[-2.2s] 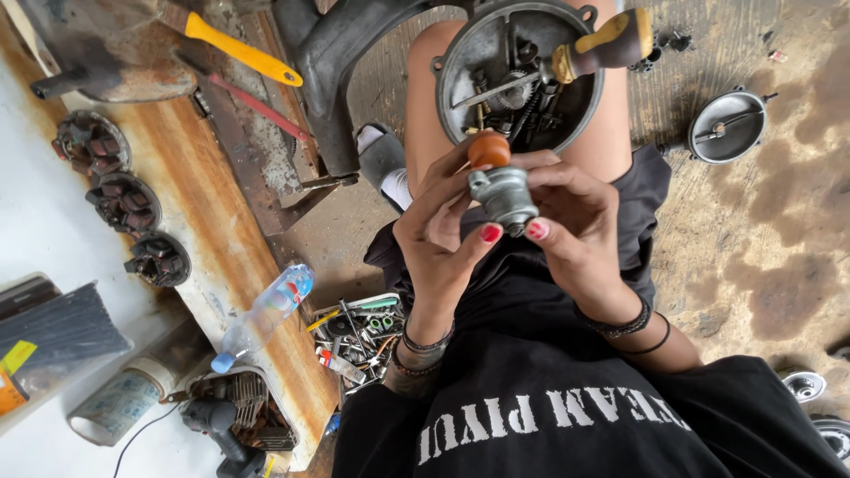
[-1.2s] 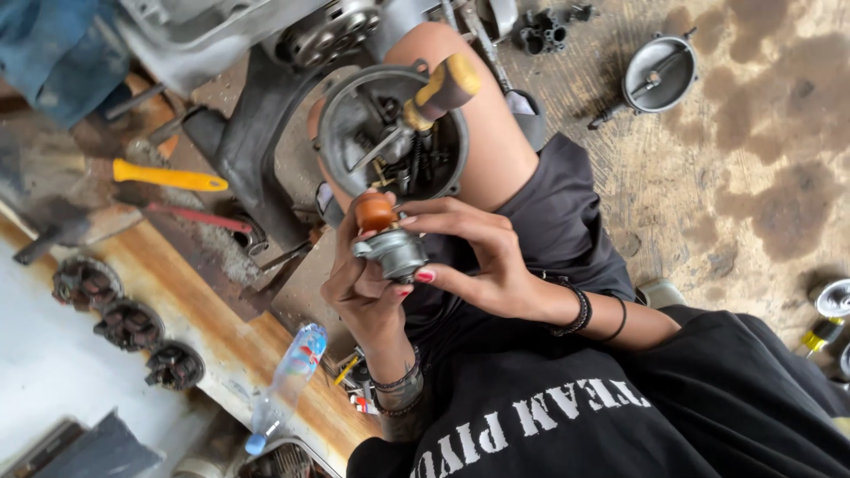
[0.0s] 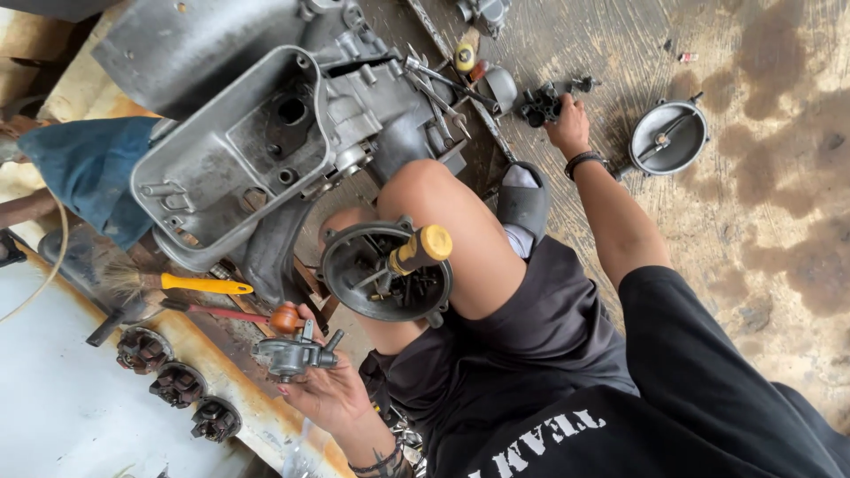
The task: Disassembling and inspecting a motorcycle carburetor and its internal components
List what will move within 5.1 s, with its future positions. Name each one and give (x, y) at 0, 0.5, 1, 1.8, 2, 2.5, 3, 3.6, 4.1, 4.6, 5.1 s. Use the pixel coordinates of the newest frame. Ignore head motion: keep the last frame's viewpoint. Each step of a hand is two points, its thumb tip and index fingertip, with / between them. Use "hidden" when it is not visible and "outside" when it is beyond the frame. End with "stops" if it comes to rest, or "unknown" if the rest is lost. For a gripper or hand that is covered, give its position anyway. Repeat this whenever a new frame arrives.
silver carburetor cover with orange float: (292, 351) (296, 368) (310, 405) (367, 457) (383, 470) (440, 456) (458, 447) (479, 444) (488, 418) (476, 427) (472, 438)
grey metal carburetor body: (539, 105) (553, 131) (625, 218) (454, 431) (455, 432) (465, 439) (451, 462) (459, 430) (457, 436) (458, 418) (458, 426)
left hand: (284, 385)/(270, 329) (280, 406)/(273, 350) (288, 445)/(284, 389) outside/(358, 423) outside/(386, 432) (431, 472)/(437, 422) (448, 461)/(460, 420) (475, 460)/(482, 415) (442, 461)/(442, 426) (478, 441)/(460, 422) (474, 469)/(462, 419)
right hand: (543, 122)/(559, 99) (564, 137)/(570, 134) (662, 219)/(640, 206) (481, 413)/(471, 394) (482, 409)/(462, 395) (480, 415)/(456, 397) (483, 457)/(465, 423) (483, 439)/(474, 411) (496, 412)/(491, 391) (490, 416)/(488, 395) (482, 428)/(483, 404)

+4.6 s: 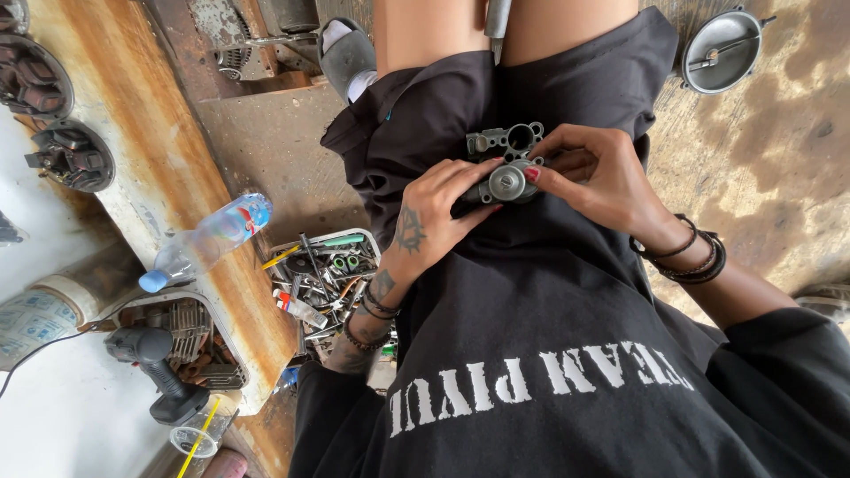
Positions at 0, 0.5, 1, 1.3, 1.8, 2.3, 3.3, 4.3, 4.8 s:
left hand: (500, 202)/(502, 158) (502, 212)/(500, 163) (489, 196)/(494, 171) (489, 201)/(496, 172) (495, 200)/(495, 163) (495, 201)/(494, 167) (493, 191)/(491, 158) (484, 206)/(494, 170) (486, 203)/(496, 175)
right hand: (531, 172)/(531, 156) (524, 174)/(528, 156) (522, 175)/(526, 161) (522, 179)/(527, 165) (525, 175)/(523, 151) (522, 182)/(521, 156) (519, 172)/(517, 154) (523, 186)/(524, 163) (525, 203)/(523, 163)

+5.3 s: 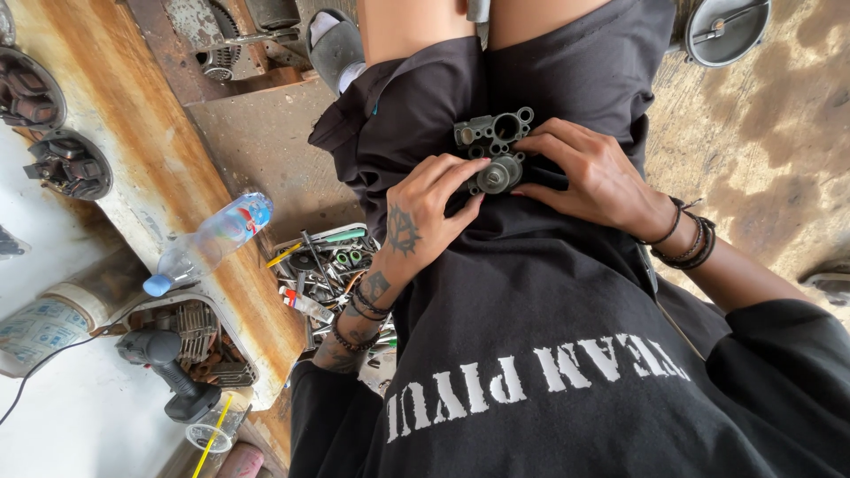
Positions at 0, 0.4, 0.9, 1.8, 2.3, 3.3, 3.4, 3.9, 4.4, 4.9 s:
silver carburetor cover with orange float: (498, 174) (499, 175) (498, 176) (499, 177) (496, 178) (493, 182) (492, 177) (590, 63) (556, 110) (621, 163)
grey metal carburetor body: (494, 137) (497, 138) (498, 137) (498, 137) (498, 139) (498, 143) (499, 137) (538, 103) (488, 152) (497, 185)
left hand: (480, 191)/(487, 161) (494, 189)/(501, 154) (497, 188)/(501, 157) (500, 186)/(500, 159) (502, 192)/(502, 161) (486, 197)/(480, 162) (482, 196)/(479, 158) (477, 278)/outside (506, 309)/outside (512, 333)/outside
right hand: (516, 186)/(517, 148) (516, 188)/(519, 147) (513, 188)/(518, 150) (517, 184)/(519, 152) (513, 189)/(520, 154) (524, 161)/(491, 122) (523, 168)/(495, 121) (598, 148)/outside unknown

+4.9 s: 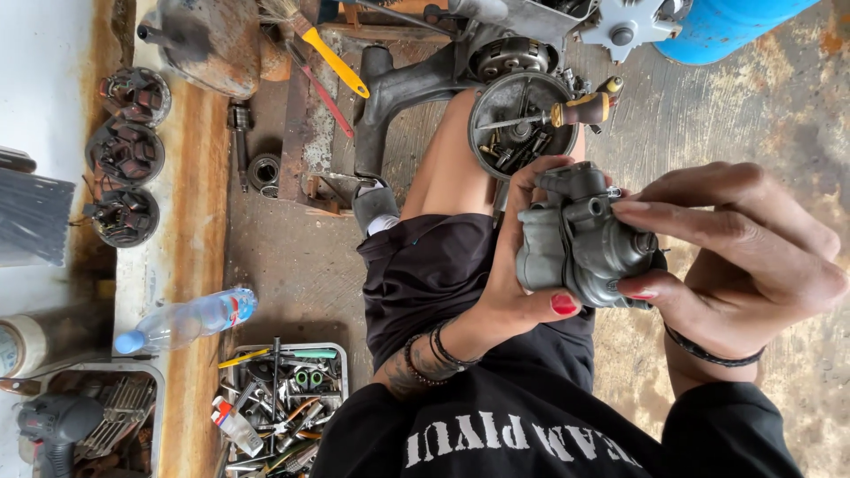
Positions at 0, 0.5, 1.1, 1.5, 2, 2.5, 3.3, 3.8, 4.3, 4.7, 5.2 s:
silver carburetor cover with orange float: (612, 239) (605, 233) (587, 216) (588, 215) (582, 220) (578, 221) (508, 295) (509, 280) (522, 252) (529, 221) (501, 176)
grey metal carburetor body: (560, 246) (556, 243) (550, 238) (550, 237) (544, 239) (543, 238) (555, 260) (548, 246) (552, 229) (504, 215) (509, 164)
left hand: (570, 297)/(569, 164) (555, 290)/(574, 164) (556, 264)/(566, 156) (575, 274)/(568, 159) (545, 251)/(568, 161) (548, 255)/(568, 164) (490, 349)/(496, 237) (494, 340)/(478, 191) (512, 307)/(491, 178) (544, 253)/(483, 162) (527, 212)/(477, 123)
right hand: (633, 292)/(639, 204) (620, 280)/(627, 197) (595, 256)/(608, 177) (590, 252)/(602, 176) (585, 264)/(600, 182) (564, 268)/(591, 190) (531, 329)/(586, 329) (534, 318)/(559, 301) (523, 295)/(553, 293) (591, 263)/(605, 237) (587, 191)/(589, 175)

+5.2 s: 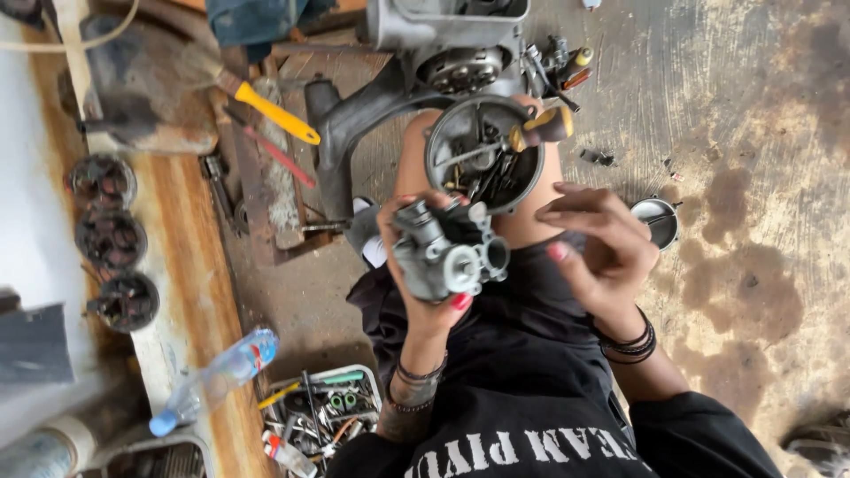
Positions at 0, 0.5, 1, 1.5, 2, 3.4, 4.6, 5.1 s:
silver carburetor cover with orange float: (449, 259) (392, 208) (426, 209) (440, 212) (448, 223) (447, 237) (416, 217) (412, 228)
grey metal carburetor body: (454, 243) (424, 192) (422, 202) (412, 212) (414, 215) (414, 236) (429, 203) (449, 228)
screwdriver with yellow and brown handle: (519, 138) (519, 138) (541, 137) (604, 211) (616, 251) (603, 260) (639, 227) (579, 202)
left hand: (481, 298)/(414, 200) (447, 242)/(402, 158) (435, 234)/(393, 166) (447, 239)/(397, 170) (454, 248)/(400, 170) (455, 265)/(405, 190) (429, 258)/(400, 169) (407, 258)/(418, 173)
right hand: (548, 247)/(550, 224) (578, 160)/(599, 123) (565, 142)/(580, 120) (614, 242)/(615, 208) (618, 283)/(631, 235) (604, 295)/(600, 260) (653, 256)/(632, 232) (588, 226)/(590, 201)

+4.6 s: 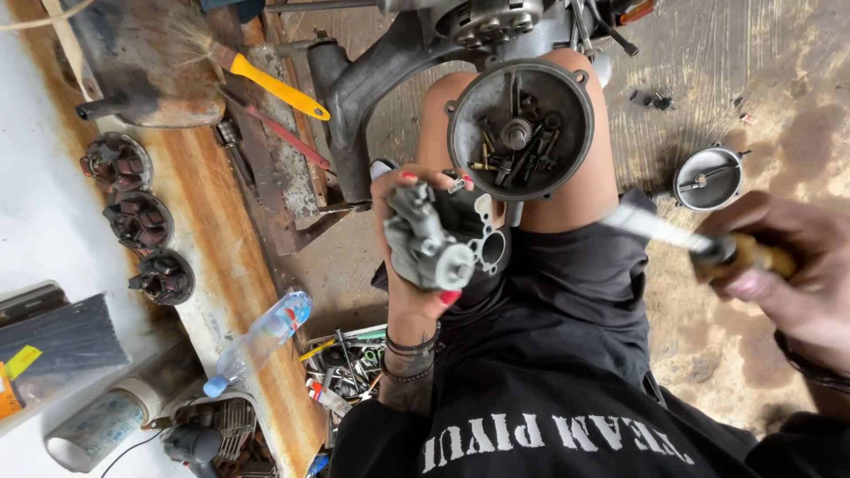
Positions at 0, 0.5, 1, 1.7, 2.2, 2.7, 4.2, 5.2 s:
silver carburetor cover with orange float: (440, 252) (436, 243) (418, 245) (391, 267) (387, 268) (389, 263) (371, 257) (378, 250)
grey metal carburetor body: (454, 235) (478, 243) (460, 241) (431, 251) (430, 252) (432, 248) (413, 244) (421, 239)
screwdriver with yellow and brown handle: (715, 250) (638, 201) (612, 194) (576, 96) (559, 93) (498, 92) (491, 52) (505, 304)
left hand: (456, 305)/(420, 190) (431, 281)/(441, 174) (423, 284)/(433, 172) (390, 313)/(381, 199) (391, 308)/(377, 200) (393, 301)/(381, 200) (373, 292)/(361, 198) (386, 290)/(369, 189)
right hand: (728, 283)/(702, 243) (644, 229)/(648, 193) (613, 214)/(640, 186) (589, 99)/(636, 54) (574, 85)/(599, 29) (501, 84)/(513, 49) (520, 79)/(516, 90) (509, 292)/(507, 269)

